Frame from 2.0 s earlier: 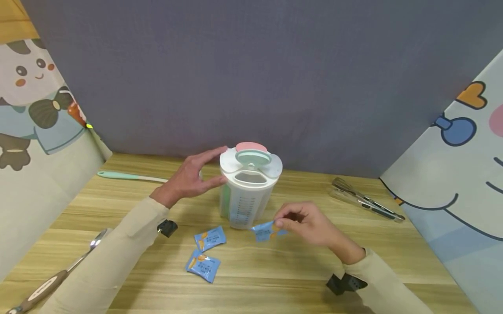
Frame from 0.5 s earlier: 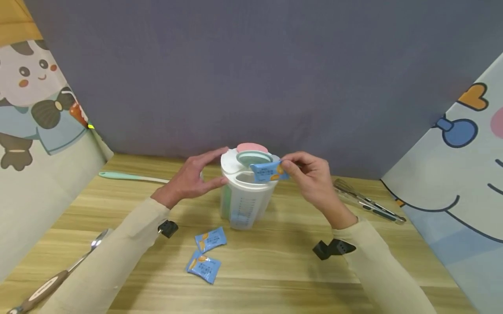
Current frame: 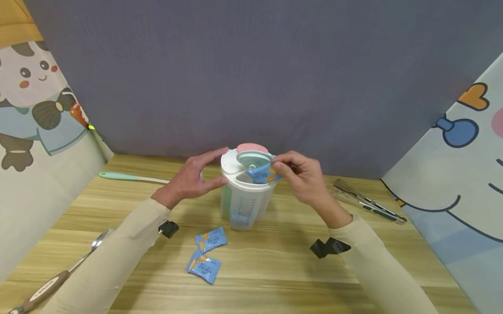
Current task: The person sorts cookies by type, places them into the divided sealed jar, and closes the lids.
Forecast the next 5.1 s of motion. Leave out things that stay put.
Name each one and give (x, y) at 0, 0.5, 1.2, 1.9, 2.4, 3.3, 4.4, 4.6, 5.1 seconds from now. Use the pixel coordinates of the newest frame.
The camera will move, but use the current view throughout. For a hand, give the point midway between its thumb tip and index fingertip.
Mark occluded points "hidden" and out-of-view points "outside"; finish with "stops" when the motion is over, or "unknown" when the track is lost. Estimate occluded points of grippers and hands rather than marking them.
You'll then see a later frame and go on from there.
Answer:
blue cookie packet: (263, 174) (255, 180) (247, 208) (247, 208) (247, 208) (247, 208) hidden hidden hidden
right hand: (275, 165) (271, 167) (280, 155) (276, 164) (271, 177) (262, 176) (281, 159) (279, 160) (278, 166)

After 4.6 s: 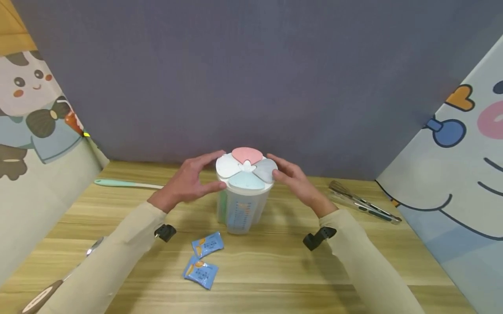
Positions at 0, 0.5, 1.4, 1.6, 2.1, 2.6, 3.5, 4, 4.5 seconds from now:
left hand: (227, 170) (225, 170) (217, 164) (221, 168) (225, 170) (222, 170) stops
right hand: (273, 163) (272, 169) (275, 180) (275, 167) (268, 173) (269, 182) (266, 188) (267, 180) (268, 170)

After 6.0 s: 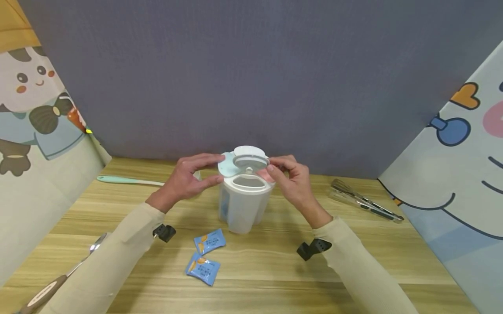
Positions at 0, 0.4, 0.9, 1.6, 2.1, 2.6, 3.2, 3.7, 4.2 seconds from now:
right hand: (271, 165) (278, 161) (243, 215) (213, 254) (213, 271) (213, 278) (217, 274) (220, 274) (221, 271)

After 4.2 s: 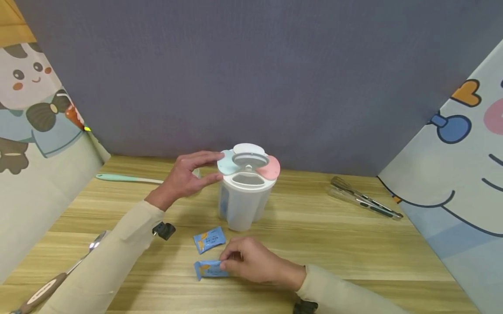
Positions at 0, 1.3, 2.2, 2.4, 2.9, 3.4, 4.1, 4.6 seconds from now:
blue cookie packet: (212, 270) (272, 187) (264, 175) (261, 175) (242, 214) stops
right hand: (221, 269) (289, 184) (275, 166) (272, 166) (274, 169) (244, 213) (221, 239) (225, 242)

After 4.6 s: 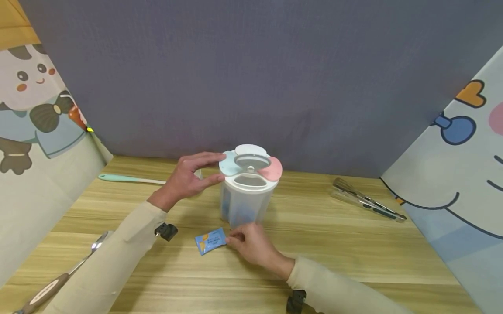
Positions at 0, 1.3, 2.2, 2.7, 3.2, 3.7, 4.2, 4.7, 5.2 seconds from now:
blue cookie packet: (211, 241) (217, 250) (243, 222) (262, 195) (273, 173) (275, 166) (271, 169) (262, 172) (258, 176)
right hand: (227, 243) (231, 247) (261, 218) (280, 191) (293, 168) (295, 161) (287, 161) (277, 167) (273, 170)

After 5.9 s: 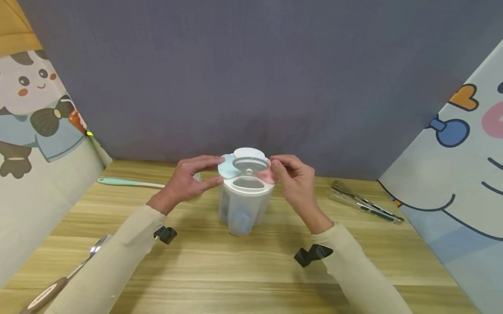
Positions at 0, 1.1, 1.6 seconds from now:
right hand: (275, 162) (269, 185) (267, 171)

